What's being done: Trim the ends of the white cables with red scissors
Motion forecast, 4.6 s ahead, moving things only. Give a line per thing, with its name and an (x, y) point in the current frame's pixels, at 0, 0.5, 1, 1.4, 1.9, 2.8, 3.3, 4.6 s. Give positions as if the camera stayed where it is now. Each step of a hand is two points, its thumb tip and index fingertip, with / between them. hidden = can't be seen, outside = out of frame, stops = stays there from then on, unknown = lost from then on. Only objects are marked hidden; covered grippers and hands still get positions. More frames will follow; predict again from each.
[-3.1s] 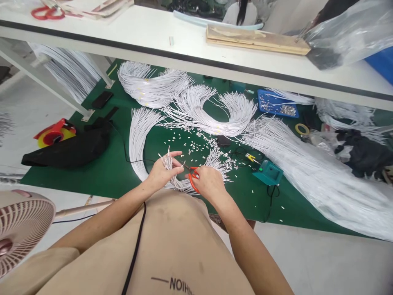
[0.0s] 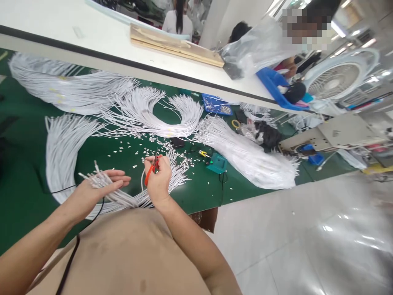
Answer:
red scissors: (153, 168) (137, 173) (135, 171) (135, 179) (138, 180) (143, 173) stops
right hand: (146, 162)/(145, 162) (123, 171)/(123, 173) (119, 173)/(120, 174) (128, 180)/(136, 181) (138, 180)/(143, 184) (131, 172)/(128, 173) (129, 170)/(128, 173) (126, 172)/(127, 173)

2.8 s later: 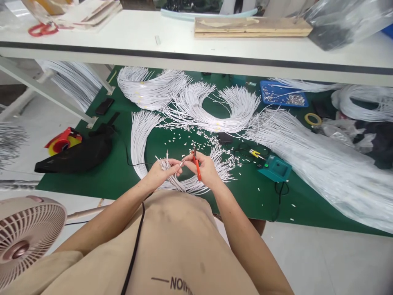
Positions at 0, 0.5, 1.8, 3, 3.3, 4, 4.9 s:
red scissors: (196, 164) (195, 165) (195, 164) (187, 169) (188, 170) (194, 163) (197, 162)
left hand: (181, 166)/(183, 167) (181, 165)/(177, 161) (180, 165)/(177, 158) (180, 166)/(180, 164) (180, 164)/(179, 156) stops
right hand: (187, 161)/(184, 161) (186, 159)/(184, 161) (182, 160)/(182, 162) (189, 170)/(191, 171) (188, 170)/(191, 173) (186, 163)/(184, 163) (193, 157)/(191, 157)

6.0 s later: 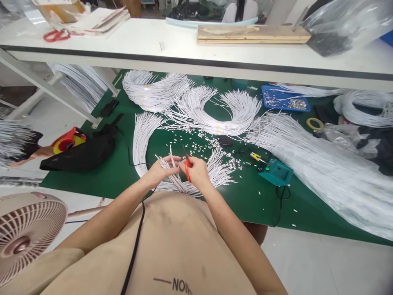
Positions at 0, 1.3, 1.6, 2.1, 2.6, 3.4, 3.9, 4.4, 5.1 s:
red scissors: (187, 166) (190, 170) (190, 171) (198, 164) (190, 167) (207, 159) (191, 159) (197, 162) (191, 167)
left hand: (181, 169)/(181, 159) (184, 165)/(178, 161) (184, 164)/(177, 162) (185, 165)/(179, 164) (184, 166)/(177, 161) (184, 166)/(181, 160) (181, 162)/(180, 157) stops
right hand: (181, 164)/(181, 165) (187, 169)/(192, 173) (188, 170)/(191, 173) (188, 162)/(184, 160) (183, 165)/(184, 167) (204, 155)/(203, 153) (183, 156)/(182, 156) (187, 159)/(185, 159) (190, 166)/(194, 169)

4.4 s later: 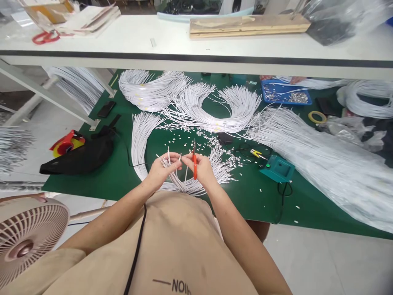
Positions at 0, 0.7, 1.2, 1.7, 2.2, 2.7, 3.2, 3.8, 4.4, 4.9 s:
red scissors: (195, 161) (189, 167) (188, 167) (198, 161) (196, 161) (202, 159) (220, 160) (197, 184) (199, 164) (182, 148)
handful of white cables: (172, 175) (172, 174) (172, 173) (172, 174) (172, 174) (173, 175) (175, 176) (171, 173) (184, 180) hidden
left hand: (181, 162)/(180, 157) (180, 161)/(179, 160) (182, 162)/(180, 159) (182, 163)/(182, 158) (183, 164)/(183, 157) (182, 162)/(177, 153) (182, 168)/(180, 163) (175, 162)/(170, 160) (191, 172)/(181, 172) unknown
right hand: (183, 159)/(182, 159) (188, 166)/(192, 169) (187, 166)/(191, 170) (189, 159)/(185, 156) (187, 161)/(186, 161) (191, 152)/(188, 155) (216, 154)/(214, 152) (200, 185)/(199, 183) (192, 160)/(190, 159) (172, 149)/(175, 151)

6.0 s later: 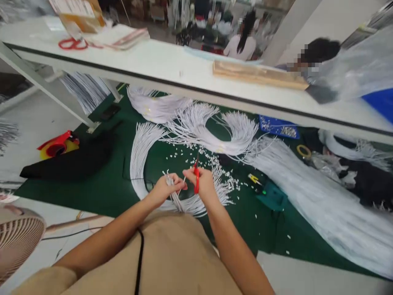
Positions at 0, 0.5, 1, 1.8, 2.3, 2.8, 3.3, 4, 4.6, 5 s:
red scissors: (196, 174) (203, 178) (194, 188) (194, 189) (194, 191) (204, 187) (198, 185) (194, 192) (214, 184) (197, 183)
handful of white cables: (174, 193) (174, 195) (175, 194) (176, 194) (176, 195) (177, 196) (178, 196) (177, 196) (180, 194) (182, 195)
left hand: (185, 184)/(176, 186) (185, 185)/(187, 177) (186, 184)/(186, 178) (188, 183)/(186, 183) (188, 185)/(186, 184) (189, 183)/(187, 185) (192, 188)/(187, 188) (189, 185)/(185, 184) (187, 190)/(185, 181) (190, 190)/(186, 179)
right hand: (186, 172)/(187, 178) (192, 173)/(192, 183) (188, 186)/(194, 192) (191, 189)/(197, 194) (192, 191)/(198, 195) (194, 184)/(193, 185) (191, 183)/(189, 183) (191, 186)/(188, 187) (208, 177)/(206, 177) (193, 179)/(190, 177)

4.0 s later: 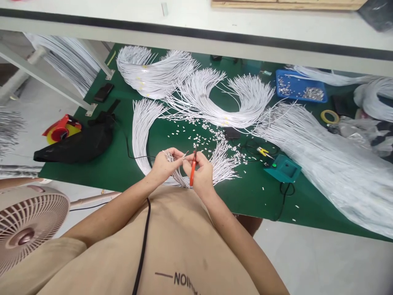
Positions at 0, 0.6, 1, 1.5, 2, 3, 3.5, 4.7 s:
red scissors: (193, 166) (217, 156) (197, 156) (202, 155) (196, 163) (202, 157) (200, 158) (194, 158)
right hand: (189, 159)/(187, 160) (209, 148)/(208, 149) (192, 152)/(189, 150) (190, 152)/(189, 152) (191, 162)/(195, 165) (193, 156)/(189, 154) (191, 158)/(190, 158) (185, 154)/(183, 154)

